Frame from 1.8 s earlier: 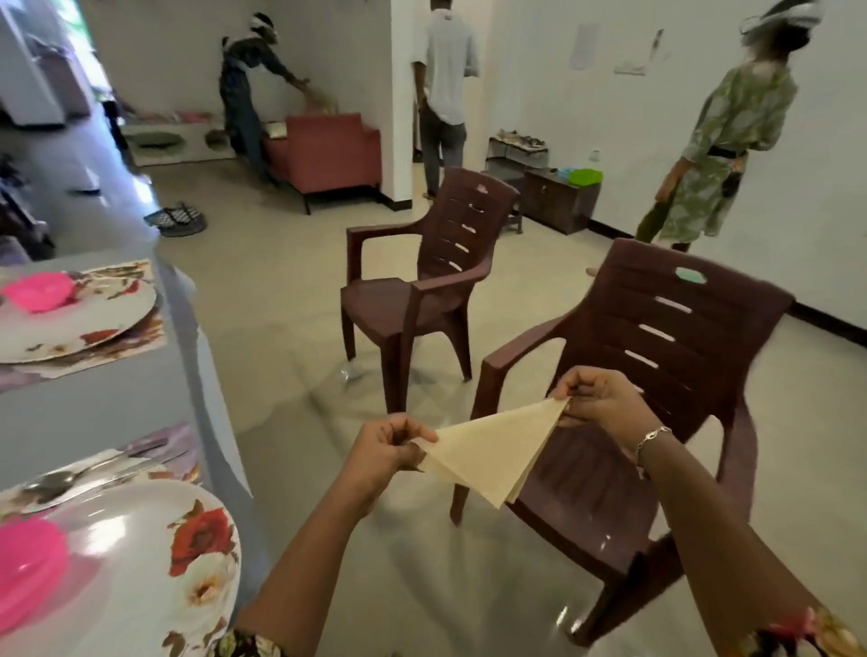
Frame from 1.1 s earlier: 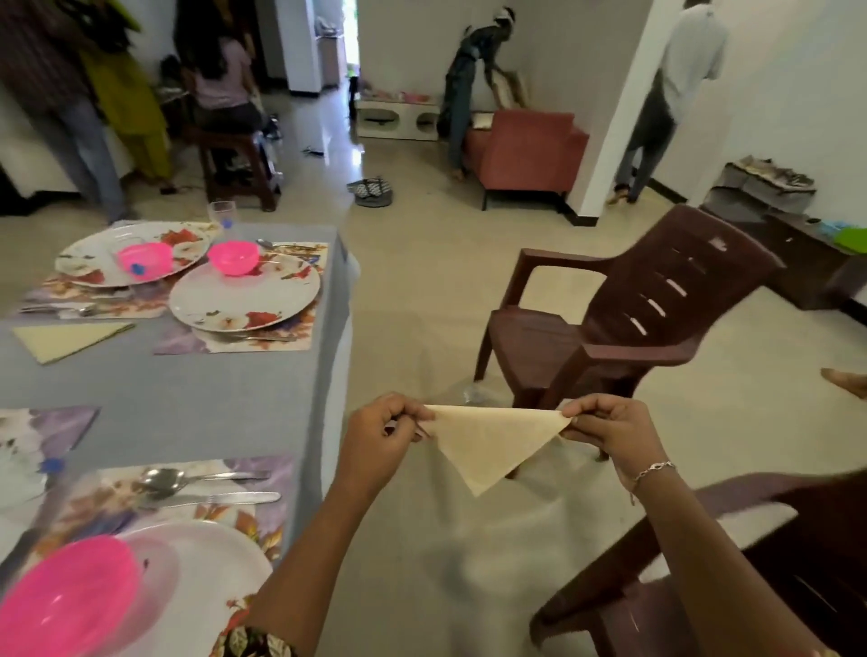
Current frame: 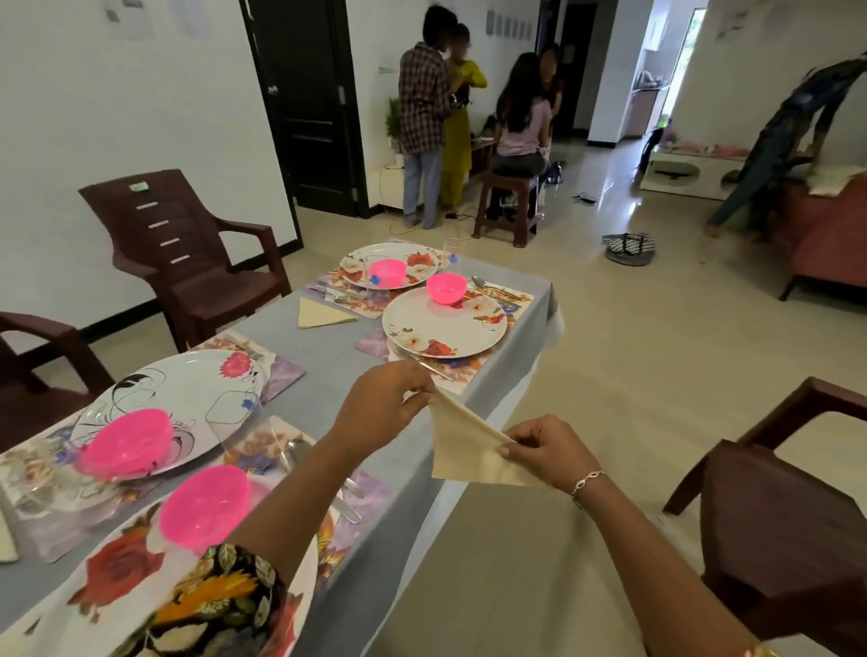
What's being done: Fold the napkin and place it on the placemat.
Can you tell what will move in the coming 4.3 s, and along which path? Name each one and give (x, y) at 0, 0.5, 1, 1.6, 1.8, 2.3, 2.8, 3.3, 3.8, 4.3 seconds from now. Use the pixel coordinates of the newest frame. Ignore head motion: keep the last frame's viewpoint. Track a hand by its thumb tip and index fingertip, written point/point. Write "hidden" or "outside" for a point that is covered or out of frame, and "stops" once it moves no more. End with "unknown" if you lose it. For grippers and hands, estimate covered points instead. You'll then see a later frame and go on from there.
cream paper napkin: (469, 447) (430, 430) (440, 437) (394, 441) (379, 423) (355, 396) (352, 415) (352, 433) (335, 436) (352, 422)
left hand: (431, 392)/(431, 388) (411, 427)/(423, 418) (406, 428)/(419, 417) (369, 441)/(374, 419) (321, 412)/(339, 401) (330, 401)/(330, 385) (344, 423)/(343, 421) (355, 440)/(353, 443) (345, 448)/(351, 449) (270, 516)/(268, 524)
right hand: (499, 447)/(503, 462) (496, 465)/(479, 457) (506, 440)/(491, 457) (439, 439)/(436, 434) (419, 401)/(410, 395) (357, 345)/(348, 335) (350, 385)/(336, 384) (350, 405)/(341, 407) (373, 452)/(349, 438) (332, 467)/(313, 453)

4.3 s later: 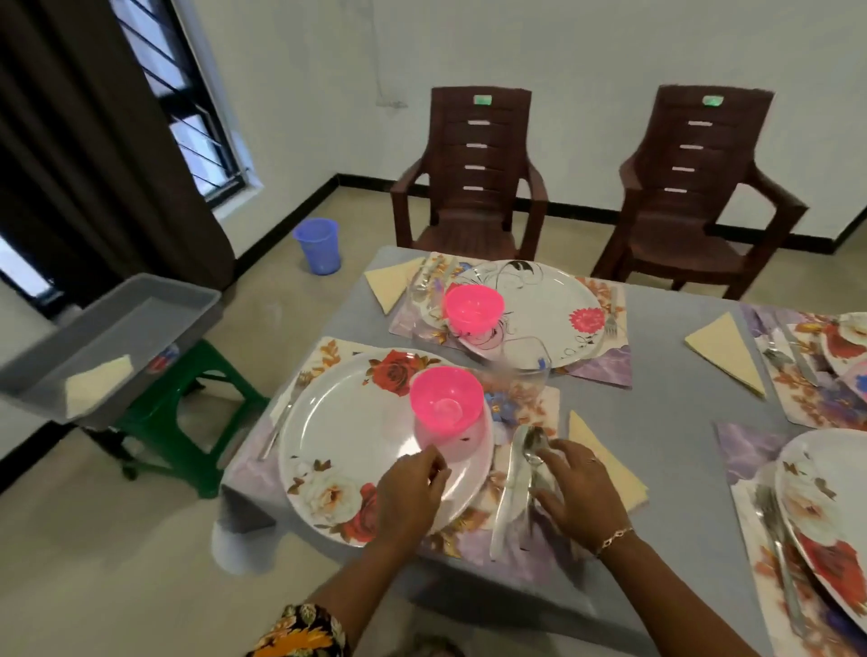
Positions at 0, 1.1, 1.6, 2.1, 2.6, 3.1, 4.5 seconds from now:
left hand: (448, 461)/(444, 462) (358, 524)/(372, 466) (354, 512)/(369, 459) (236, 469)/(262, 415) outside outside (54, 373)/(62, 374)
right hand: (531, 491)/(536, 459) (371, 531)/(392, 471) (362, 529)/(390, 472) (294, 448)/(308, 453) (50, 409)/(79, 411) (46, 357)/(52, 355) (96, 365)/(96, 362)

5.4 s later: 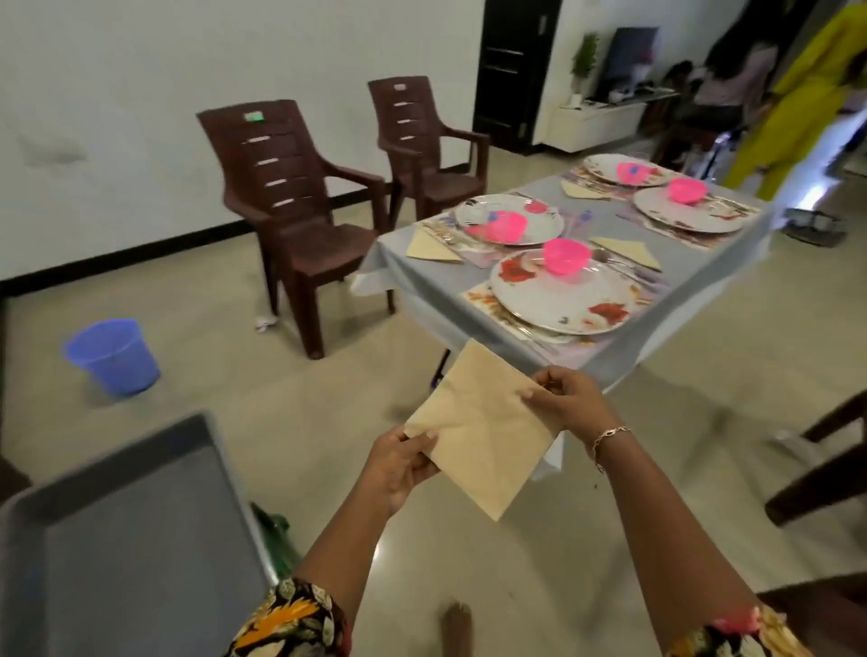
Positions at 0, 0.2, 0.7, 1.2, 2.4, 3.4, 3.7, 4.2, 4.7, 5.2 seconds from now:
cream paper napkin: (485, 427) (552, 396) (672, 311) (804, 267) (821, 175) (739, 186) (730, 190) stops
left hand: (437, 440)/(440, 430) (501, 381)/(505, 374) (634, 290)/(644, 285) (747, 252)/(770, 243) (807, 181)/(812, 176) (725, 183)/(716, 175) (715, 189)/(708, 189) (731, 207)/(723, 198) (747, 210)/(731, 217) (737, 249)/(727, 236)
right hand: (516, 393)/(527, 394) (599, 392)/(605, 379) (721, 340)/(727, 328) outside (847, 191)/(842, 185) (747, 196)/(742, 196) (738, 200)/(739, 198) (736, 196)/(732, 196) (749, 212)/(737, 217) (741, 237)/(738, 228)

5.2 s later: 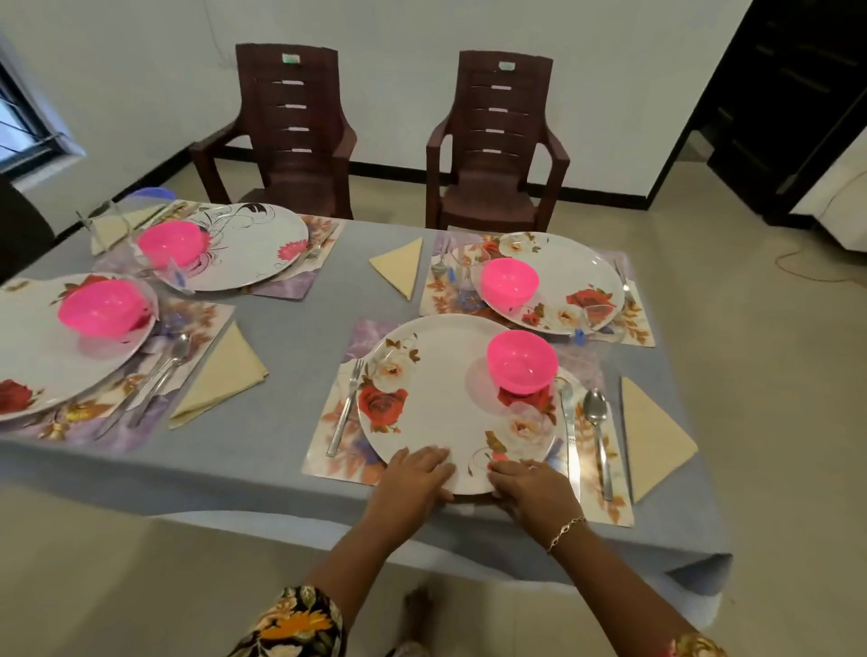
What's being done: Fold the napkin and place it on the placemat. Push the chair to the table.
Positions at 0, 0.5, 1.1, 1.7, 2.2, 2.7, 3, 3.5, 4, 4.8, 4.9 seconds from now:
left hand: (441, 528)/(449, 490) (438, 520)/(445, 489) (415, 545)/(419, 494) (398, 572)/(417, 512) (421, 569)/(422, 498) (418, 556)/(422, 502) (412, 513)/(419, 468) (411, 525)/(417, 472) (391, 545)/(398, 489) outside outside
right hand: (497, 519)/(495, 499) (496, 522)/(487, 490) (519, 556)/(521, 492) (536, 548)/(523, 500) (526, 549)/(506, 486) (523, 555)/(509, 502) (517, 557)/(505, 500) (516, 575)/(501, 508) (509, 543)/(494, 498) (100, 520)/(78, 500) (35, 529)/(12, 507)

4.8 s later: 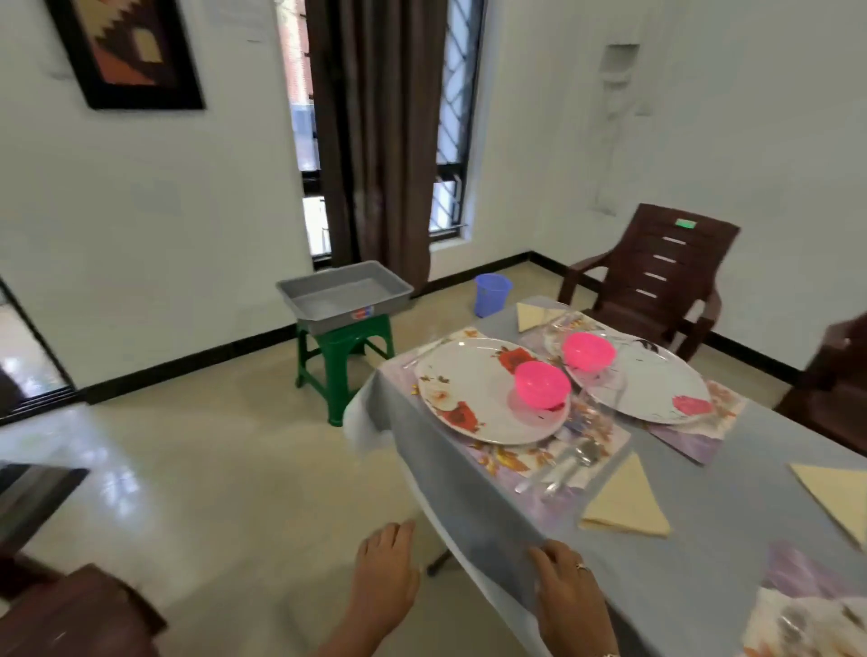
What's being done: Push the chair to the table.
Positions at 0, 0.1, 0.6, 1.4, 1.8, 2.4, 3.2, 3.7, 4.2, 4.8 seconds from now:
maroon plastic armchair: (68, 616) (68, 616) (68, 616) (68, 616) (68, 616) (68, 616) (68, 616) (68, 616) (68, 616) outside
left hand: (416, 602)/(417, 548) (377, 583)/(376, 539) (309, 521)/(297, 471) (212, 371)/(190, 364) (44, 361)/(9, 361) outside outside outside unknown
right hand: (544, 590)/(529, 555) (499, 558)/(486, 523) (388, 489)/(363, 445) (267, 359)/(248, 350) (144, 354)/(113, 351) outside outside unknown

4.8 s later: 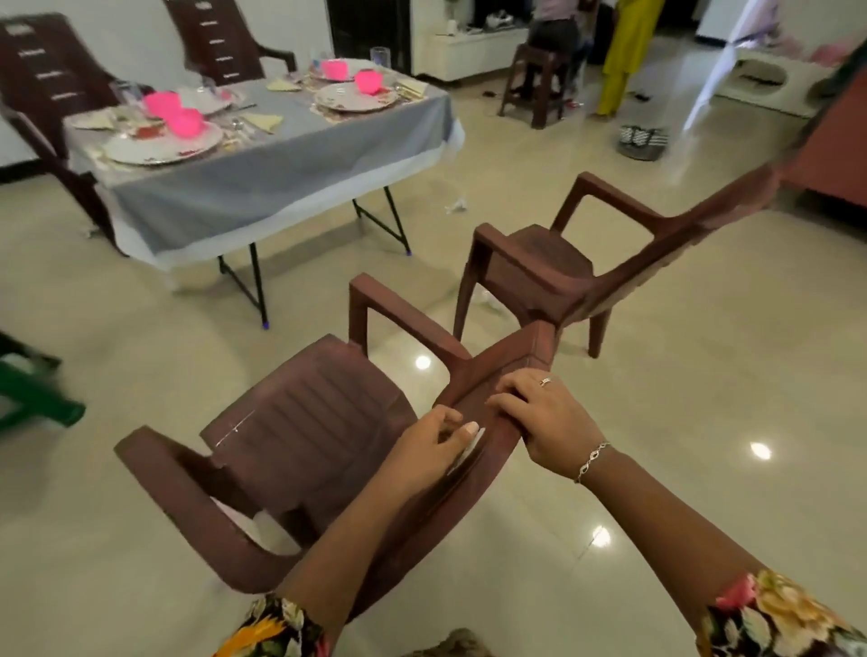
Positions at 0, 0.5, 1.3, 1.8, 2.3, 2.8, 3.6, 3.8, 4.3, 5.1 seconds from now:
maroon plastic armchair: (373, 461) (366, 445) (368, 441) (356, 405) (333, 356) (307, 319) (279, 275) (274, 268) (271, 263) (272, 256)
left hand: (475, 423)/(466, 420) (483, 473)/(443, 455) (411, 526)/(413, 508) (352, 456)/(353, 450) (327, 358)/(328, 353) (283, 295)/(283, 297) (251, 234)/(254, 232) (247, 225)/(248, 226) (243, 217)/(243, 217) (267, 228)/(246, 192)
right hand: (519, 419)/(496, 406) (496, 411)/(466, 412) (523, 447)/(519, 447) (486, 415)/(478, 405) (413, 303)/(407, 311) (373, 265)/(365, 270) (339, 219)/(333, 213) (316, 191)/(324, 204) (322, 214)/(316, 201) (337, 190)/(314, 177)

